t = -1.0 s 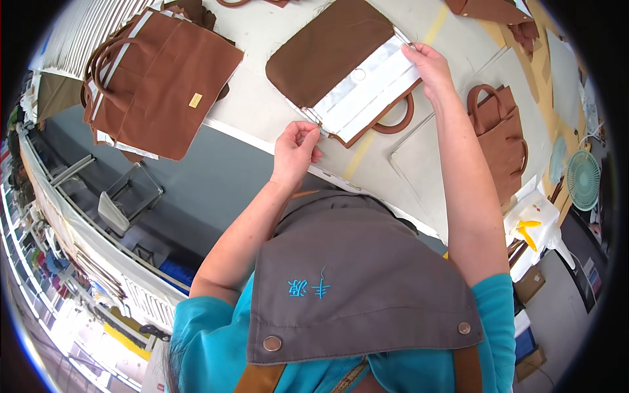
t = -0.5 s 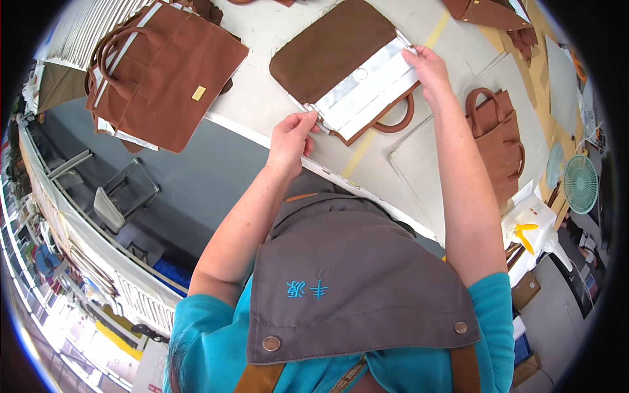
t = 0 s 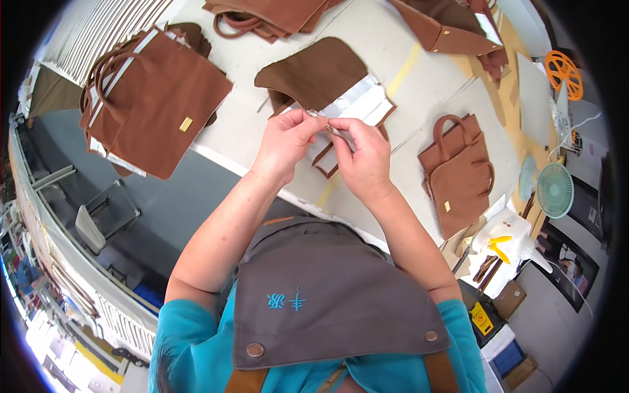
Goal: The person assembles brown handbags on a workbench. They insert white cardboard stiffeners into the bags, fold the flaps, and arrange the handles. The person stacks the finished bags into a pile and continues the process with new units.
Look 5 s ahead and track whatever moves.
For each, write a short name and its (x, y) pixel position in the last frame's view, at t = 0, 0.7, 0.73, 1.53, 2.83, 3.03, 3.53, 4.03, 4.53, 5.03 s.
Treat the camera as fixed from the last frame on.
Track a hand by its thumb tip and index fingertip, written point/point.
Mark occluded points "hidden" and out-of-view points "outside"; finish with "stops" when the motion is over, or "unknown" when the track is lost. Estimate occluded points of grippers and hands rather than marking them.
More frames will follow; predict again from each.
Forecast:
unfinished brown handbag with white stiffener and dark lining: (329, 88) (341, 70) (341, 70) (345, 85) (341, 85) (341, 84) (339, 99) (332, 100) stops
left hand: (323, 117)/(316, 128) (361, 102)/(361, 78) (362, 101)/(362, 77) (348, 122)/(354, 119) (338, 127)/(340, 127) (342, 127)/(343, 125) (286, 144)/(281, 140) (325, 140)/(326, 141) (315, 148)/(322, 140) (317, 140)/(322, 132)
right hand: (332, 135)/(335, 122) (375, 99)/(371, 95) (375, 100)/(371, 96) (369, 141)/(377, 140) (364, 135)/(371, 131) (364, 134)/(369, 124) (357, 122)/(356, 116) (351, 122)/(350, 118) (328, 152)/(326, 140) (342, 136)/(336, 117)

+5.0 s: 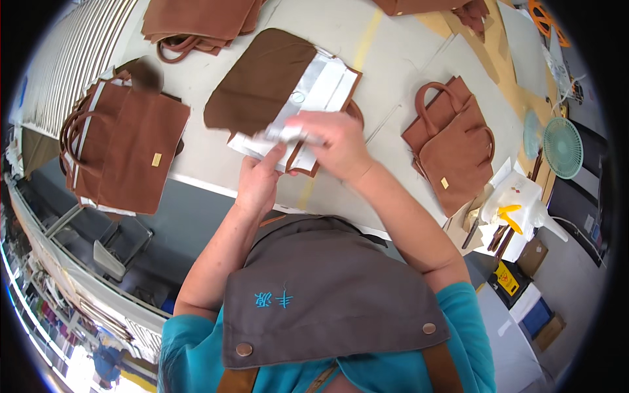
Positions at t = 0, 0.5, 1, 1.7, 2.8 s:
unfinished brown handbag with white stiffener and dark lining: (287, 96) (281, 94) (283, 91) (339, 117) (342, 139)
left hand: (282, 145)/(288, 133) (273, 136)/(278, 126) (252, 136)/(260, 130) (306, 155)/(302, 128) (325, 157)/(321, 138)
right hand: (306, 135)/(294, 118) (294, 114)/(285, 100) (270, 139)/(262, 118) (397, 117)/(393, 121) (388, 144)/(387, 136)

